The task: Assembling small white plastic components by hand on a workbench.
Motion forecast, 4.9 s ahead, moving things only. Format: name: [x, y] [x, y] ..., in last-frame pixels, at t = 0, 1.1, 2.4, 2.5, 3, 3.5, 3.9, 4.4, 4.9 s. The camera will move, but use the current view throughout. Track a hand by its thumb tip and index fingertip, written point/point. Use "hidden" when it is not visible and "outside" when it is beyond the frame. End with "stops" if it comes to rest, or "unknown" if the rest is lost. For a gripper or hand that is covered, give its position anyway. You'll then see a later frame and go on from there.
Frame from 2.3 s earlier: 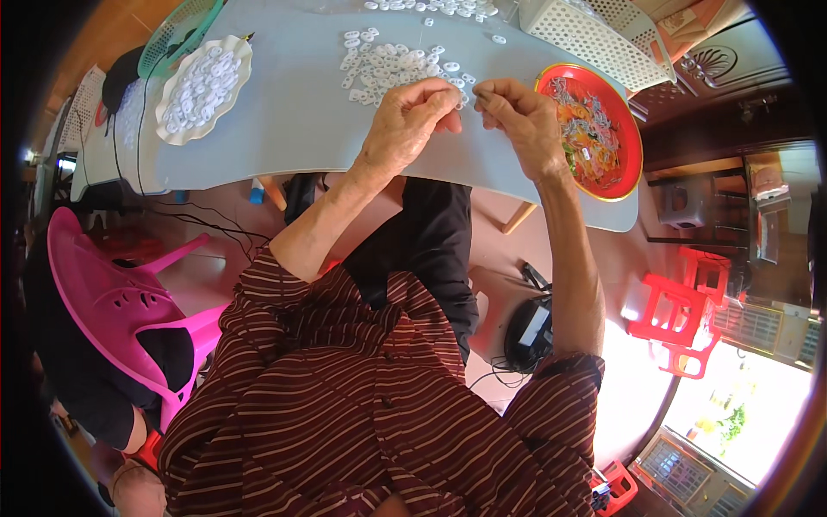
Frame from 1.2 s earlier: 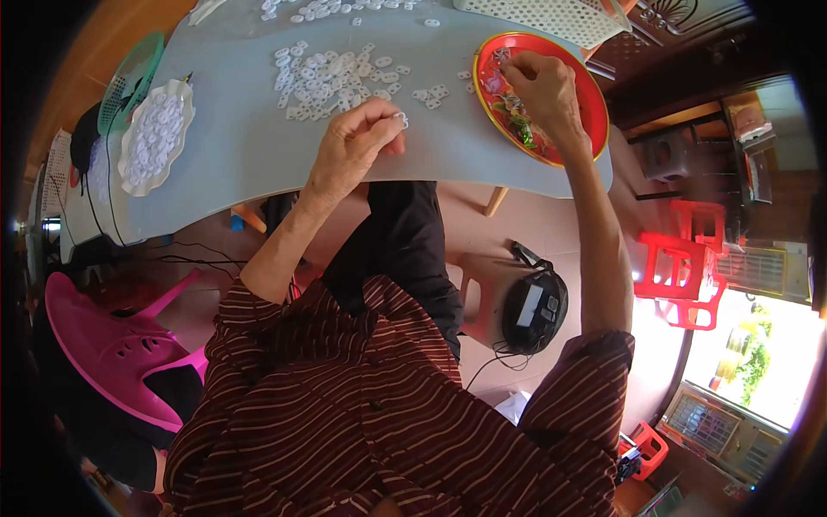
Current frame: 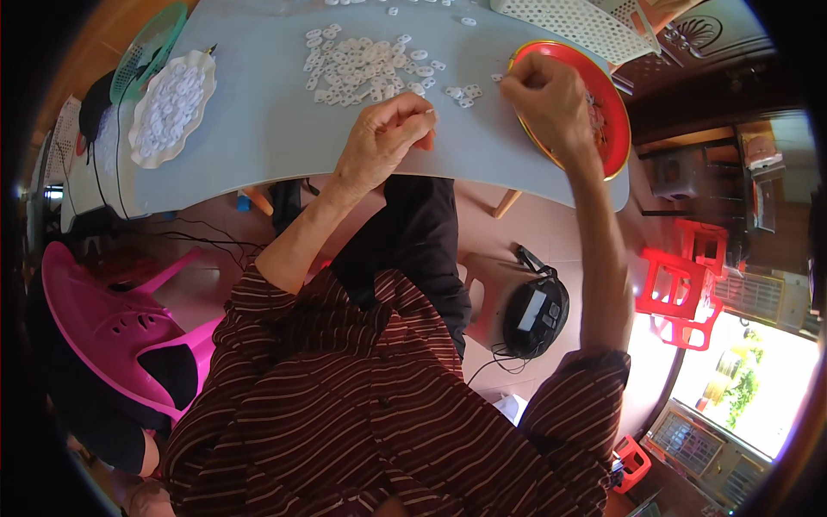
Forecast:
white plastic base plate: [430, 114] [443, 113] [448, 122] [450, 123] [449, 123] [450, 125] [450, 123] [455, 119] [453, 113]
left hand: [431, 119]/[432, 126] [440, 116]/[442, 125] [445, 122]/[446, 133] [445, 129]/[443, 136] [443, 128]/[441, 131] [444, 131]/[440, 133] [444, 129]/[446, 131] [423, 63]/[415, 62] [433, 67]/[426, 59]
right hand: [507, 87]/[513, 84] [458, 114]/[460, 102] [458, 119]/[455, 124] [456, 116]/[456, 125] [460, 113]/[455, 120] [469, 107]/[462, 120] [453, 117]/[455, 125] [458, 118]/[455, 118] [457, 114]/[454, 112]

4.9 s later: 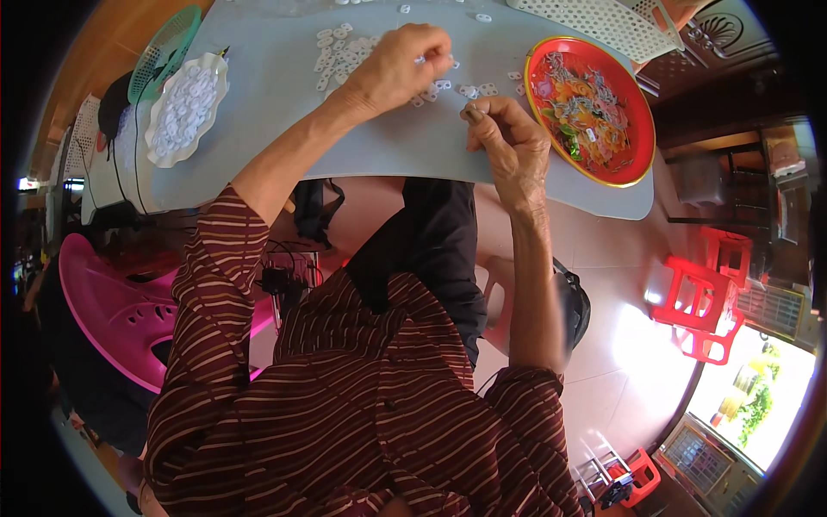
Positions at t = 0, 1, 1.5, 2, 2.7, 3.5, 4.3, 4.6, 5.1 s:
white plastic base plate: [467, 114] [479, 103] [475, 108] [476, 110] [474, 108] [472, 111] [465, 127] [464, 129] [473, 116]
white oval plastic cover: hidden [474, 95] [471, 93] [479, 100] [481, 96] [474, 102] [465, 123] [464, 126] [474, 115]
left hand: [446, 66]/[438, 58] [469, 98]/[470, 96] [476, 74]/[480, 78] [488, 87]/[489, 83] [476, 86]/[468, 96] [469, 92]/[457, 97] [455, 117]/[455, 115] [453, 117]/[447, 126] [463, 109]/[457, 121]
right hand: [470, 115]/[468, 112] [489, 106]/[484, 99] [478, 109]/[483, 99] [482, 108]/[491, 99] [484, 110]/[492, 100] [463, 118]/[476, 94] [453, 135]/[468, 121] [454, 138]/[468, 130] [467, 125]/[471, 114]

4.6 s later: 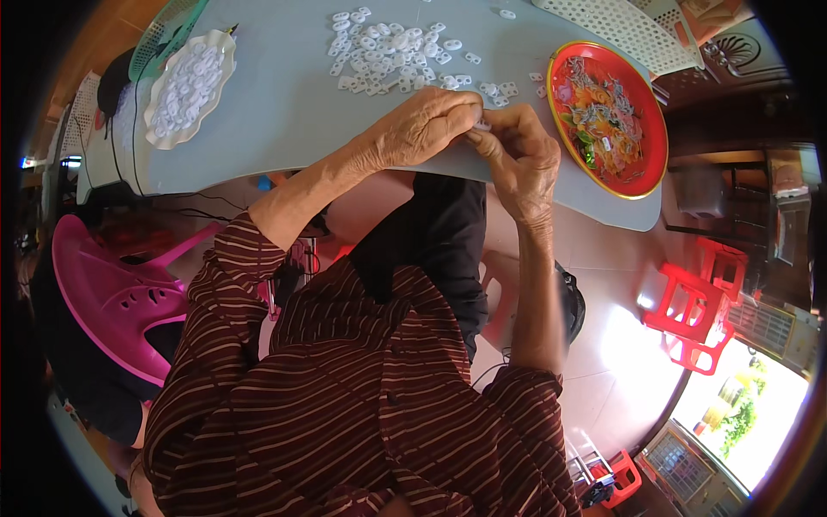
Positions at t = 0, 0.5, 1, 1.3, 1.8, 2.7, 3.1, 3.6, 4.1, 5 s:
white plastic base plate: hidden hidden [475, 58] [475, 58] [474, 59] [462, 83] [463, 87] [491, 104] [490, 113] [484, 109]
left hand: [473, 113]/[465, 121] [484, 105]/[476, 117] [461, 114]/[462, 129] [456, 112]/[456, 124] [461, 114]/[462, 127] [448, 72]/[455, 79] [446, 78]/[458, 106] [479, 95]/[481, 111] [480, 105]/[487, 116] [481, 108]/[481, 119]
right hand: [471, 134]/[485, 127] [485, 122]/[490, 111] [655, 8]/[652, 11] [475, 35]/[471, 25] [486, 61]/[486, 55] [477, 88]/[470, 89] [477, 94]/[475, 83] [582, 98]/[578, 88] [577, 87]/[577, 85] [506, 117]/[509, 104]

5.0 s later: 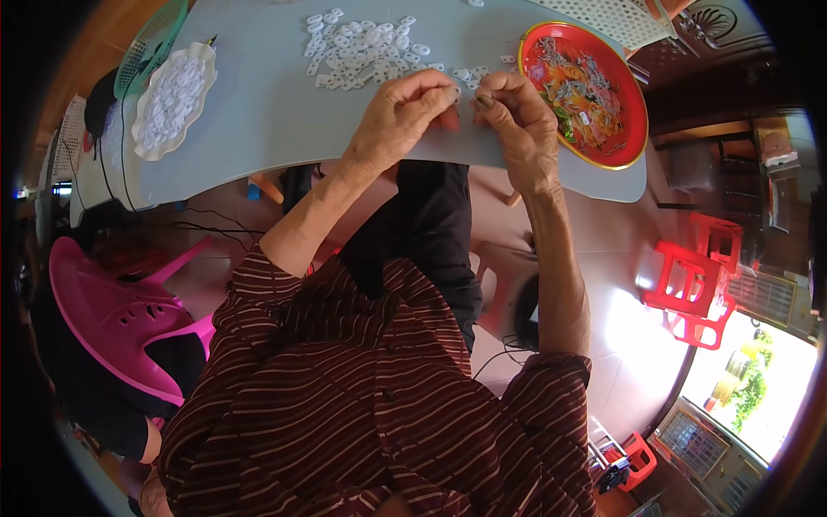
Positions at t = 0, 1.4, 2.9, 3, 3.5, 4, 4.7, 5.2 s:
white plastic base plate: [456, 94] [463, 103] [464, 109] [462, 109] [464, 105] [459, 98] [463, 95] [477, 99]
left hand: [454, 94]/[455, 105] [458, 106]/[457, 114] [460, 111]/[464, 119] [459, 111]/[465, 118] [455, 107]/[459, 117] [453, 100]/[458, 110] [459, 100]/[462, 111] [410, 51]/[415, 43]
right hand: [479, 101]/[481, 88] [475, 112]/[483, 93] [473, 99]/[473, 105] [474, 98]/[472, 105] [473, 100]/[471, 103] [469, 101]/[466, 95] [473, 97]/[469, 99] [481, 102]/[476, 98]

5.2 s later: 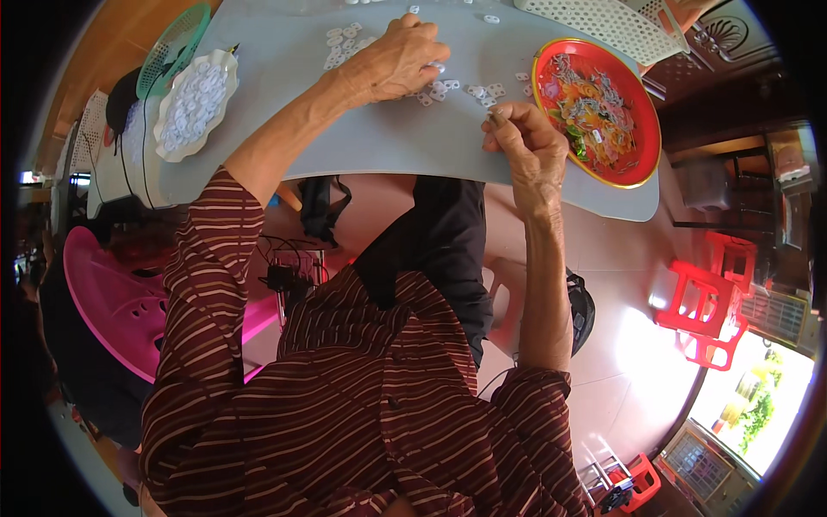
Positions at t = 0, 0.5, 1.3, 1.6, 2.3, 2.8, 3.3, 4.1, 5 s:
white plastic base plate: [492, 116] [482, 123] [484, 116] [482, 114] [481, 118] [480, 124] [482, 125] [498, 100] hidden
white oval plastic cover: [438, 67] [468, 74] [481, 99] [485, 107] [484, 111] [482, 119] [483, 123] [499, 97] hidden
left hand: [429, 66]/[434, 58] [465, 71]/[462, 75] [487, 89]/[478, 101] [484, 100]/[474, 102] [477, 100]/[462, 109] [478, 110]/[467, 116] [477, 112]/[468, 116] [474, 103]/[469, 119] [452, 105]/[452, 143]
right hand: [496, 120]/[492, 115] [487, 123]/[490, 112] [487, 119]/[499, 100] [487, 118]/[495, 97] [471, 127]/[485, 102] [465, 134]/[480, 114] [470, 134]/[481, 119] [498, 105]/[499, 92] [429, 24]/[436, 17]

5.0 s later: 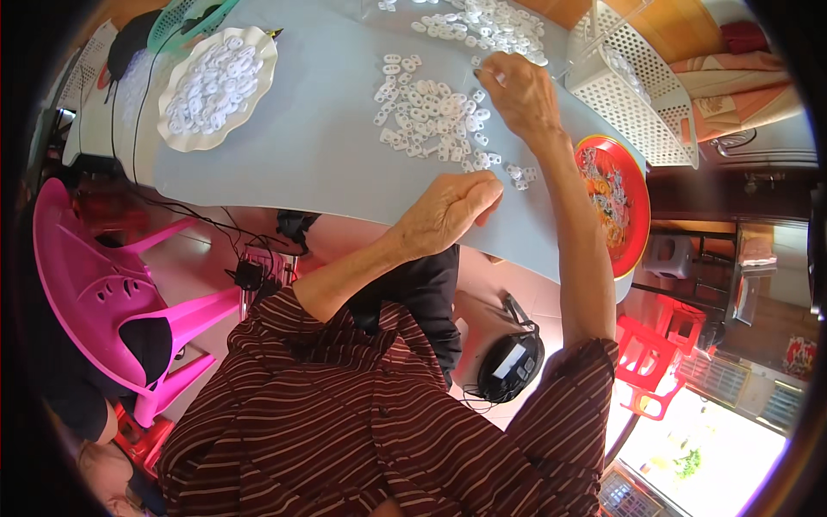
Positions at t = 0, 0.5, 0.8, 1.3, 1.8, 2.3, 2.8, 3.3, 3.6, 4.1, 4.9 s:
white plastic base plate: hidden hidden hidden hidden hidden [506, 172] [502, 183] [498, 183] [497, 181] [505, 184] [500, 196]
left hand: [494, 183]/[480, 214] [472, 169]/[466, 199] [471, 168]/[468, 190] [469, 164]/[464, 186] [471, 169]/[469, 185] [479, 175]/[472, 184] [500, 174]/[500, 176] [490, 184]/[497, 183] [490, 184]/[498, 184] [504, 191]/[507, 190] [496, 198]/[495, 199]
right hand: [482, 77]/[489, 70] [511, 126]/[511, 120] [526, 140]/[523, 133] [512, 196]/[513, 188] [523, 163]/[522, 151] [514, 173]/[516, 167] [513, 191]/[511, 180] [510, 188]/[506, 182] [510, 189]/[506, 185] [519, 189]/[514, 186] [596, 183]/[595, 174]

